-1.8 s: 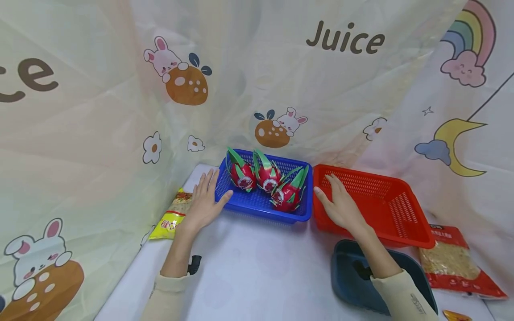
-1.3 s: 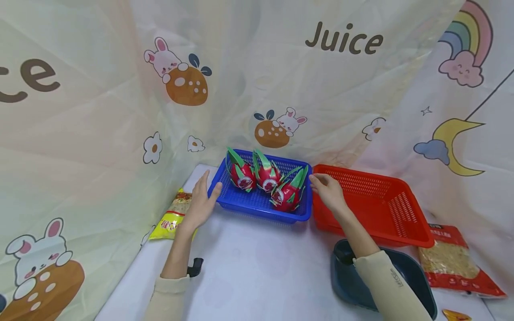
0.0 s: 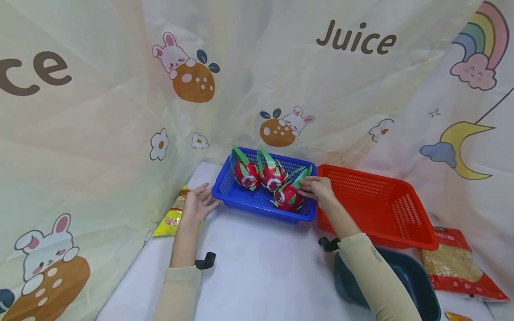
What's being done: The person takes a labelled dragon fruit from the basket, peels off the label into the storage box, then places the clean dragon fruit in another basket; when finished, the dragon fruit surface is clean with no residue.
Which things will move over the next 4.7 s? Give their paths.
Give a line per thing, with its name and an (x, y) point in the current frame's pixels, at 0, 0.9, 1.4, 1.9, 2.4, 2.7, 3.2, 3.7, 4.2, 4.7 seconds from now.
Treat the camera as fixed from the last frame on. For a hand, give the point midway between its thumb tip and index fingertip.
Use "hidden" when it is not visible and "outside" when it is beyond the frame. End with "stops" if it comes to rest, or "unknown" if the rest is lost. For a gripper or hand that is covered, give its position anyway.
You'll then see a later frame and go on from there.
red dragon fruit with green leaves: (290, 196) (298, 187) (299, 193) (297, 205) (293, 221) (291, 232) (285, 249) (286, 255) stops
round red and white sticker label: (280, 198) (288, 189) (290, 196) (289, 210) (286, 227) (285, 239) (279, 257) (281, 263) stops
left hand: (207, 186) (210, 188) (210, 188) (211, 188) (211, 188) (211, 188) (211, 188) (211, 188) (214, 193) (261, 215)
right hand: (305, 179) (313, 167) (316, 168) (315, 179) (309, 193) (308, 205) (300, 222) (298, 229) (302, 227) (303, 234)

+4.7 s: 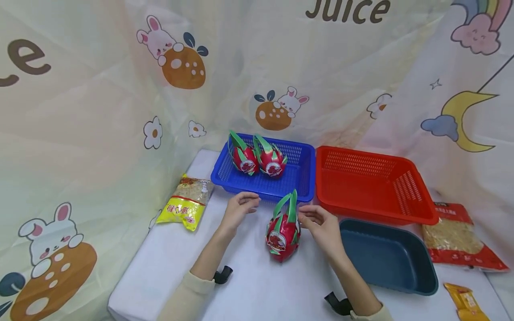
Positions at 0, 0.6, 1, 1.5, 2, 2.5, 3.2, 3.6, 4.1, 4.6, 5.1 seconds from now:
round red and white sticker label: (276, 242) (276, 243) (284, 245) (285, 246) (285, 246) (287, 246) (318, 232) (340, 225) (350, 229) (353, 240) (348, 244)
left hand: (259, 198) (278, 207) (280, 210) stops
right hand: (301, 214) (287, 239) (292, 239) (294, 238) (296, 240) (302, 239) (330, 224) (353, 219) (363, 224) (364, 235) (359, 237)

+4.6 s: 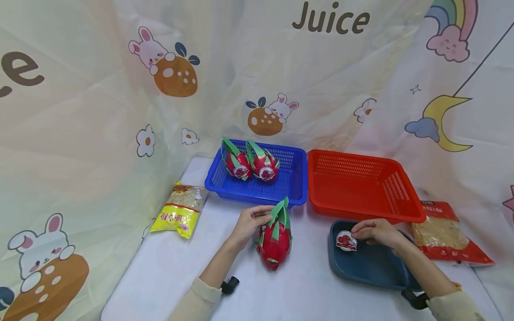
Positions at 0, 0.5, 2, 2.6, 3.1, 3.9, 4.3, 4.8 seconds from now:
red dragon fruit with green leaves: (275, 243) (275, 245) (275, 245) (275, 245) (279, 244) (323, 199) (335, 175) (336, 168)
left hand: (275, 214) (276, 215) (275, 214) (274, 215) (276, 213) (285, 206) (294, 206) (308, 208)
right hand: (356, 235) (352, 238) (304, 218) (289, 223) (293, 224) (345, 178) (358, 155) (353, 150)

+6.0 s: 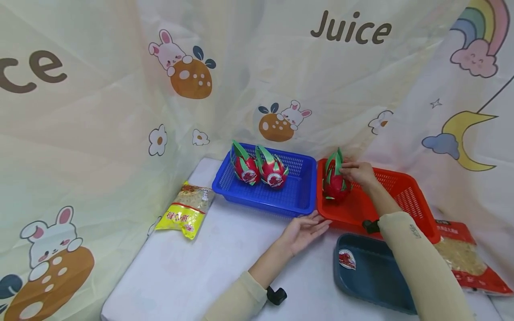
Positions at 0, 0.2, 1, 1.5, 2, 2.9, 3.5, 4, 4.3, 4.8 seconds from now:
red dragon fruit with green leaves: (273, 172) (273, 172) (273, 172) (272, 171) (277, 175) (282, 174) (287, 180) (296, 201) (300, 223) (296, 249)
round red and white sticker label: (275, 180) (275, 180) (275, 180) (274, 179) (280, 183) (276, 184) (281, 191) (292, 215) (297, 238) (295, 264)
left hand: (320, 216) (314, 217) (272, 210) (269, 210) (267, 209) (268, 210) (270, 209) (269, 207) stops
right hand: (344, 166) (346, 161) (289, 150) (271, 152) (277, 155) (292, 152) (303, 152) (314, 172) (318, 194) (312, 220)

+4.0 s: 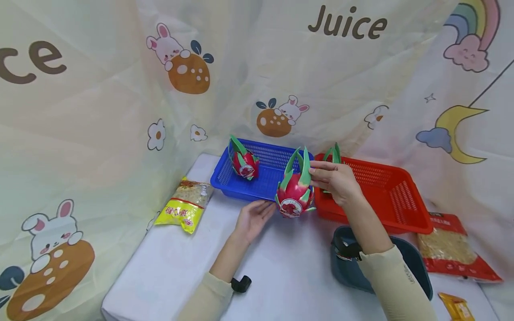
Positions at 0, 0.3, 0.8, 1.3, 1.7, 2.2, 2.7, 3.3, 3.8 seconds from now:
red dragon fruit with green leaves: (294, 193) (298, 215) (295, 241) (294, 244) (293, 244) (285, 246) (286, 250) (289, 250) (292, 250)
round red and white sticker label: (291, 208) (295, 230) (293, 255) (292, 257) (288, 257) (275, 256) (281, 260) (291, 260) (295, 261)
left hand: (267, 201) (265, 201) (265, 202) (273, 207) (284, 217) (283, 223) (280, 230) (285, 228) (291, 227)
right hand: (312, 166) (316, 187) (309, 212) (309, 212) (309, 212) (312, 220) (297, 246) (302, 255) (304, 254)

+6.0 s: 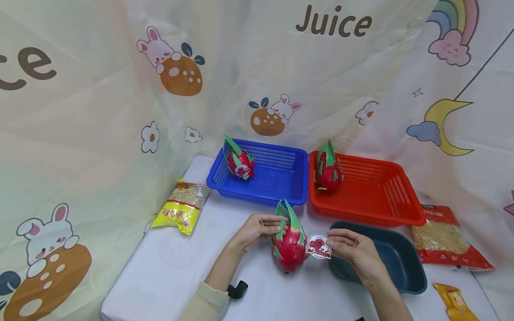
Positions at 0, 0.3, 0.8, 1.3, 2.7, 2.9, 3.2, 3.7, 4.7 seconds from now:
round red and white sticker label: (319, 247) (333, 242) (352, 236) (358, 245) (359, 247) (358, 247) (358, 248) (358, 248) hidden
right hand: (330, 237) (345, 233) (364, 227) (368, 238) (370, 242) (371, 242) (371, 236) (344, 214) (298, 214)

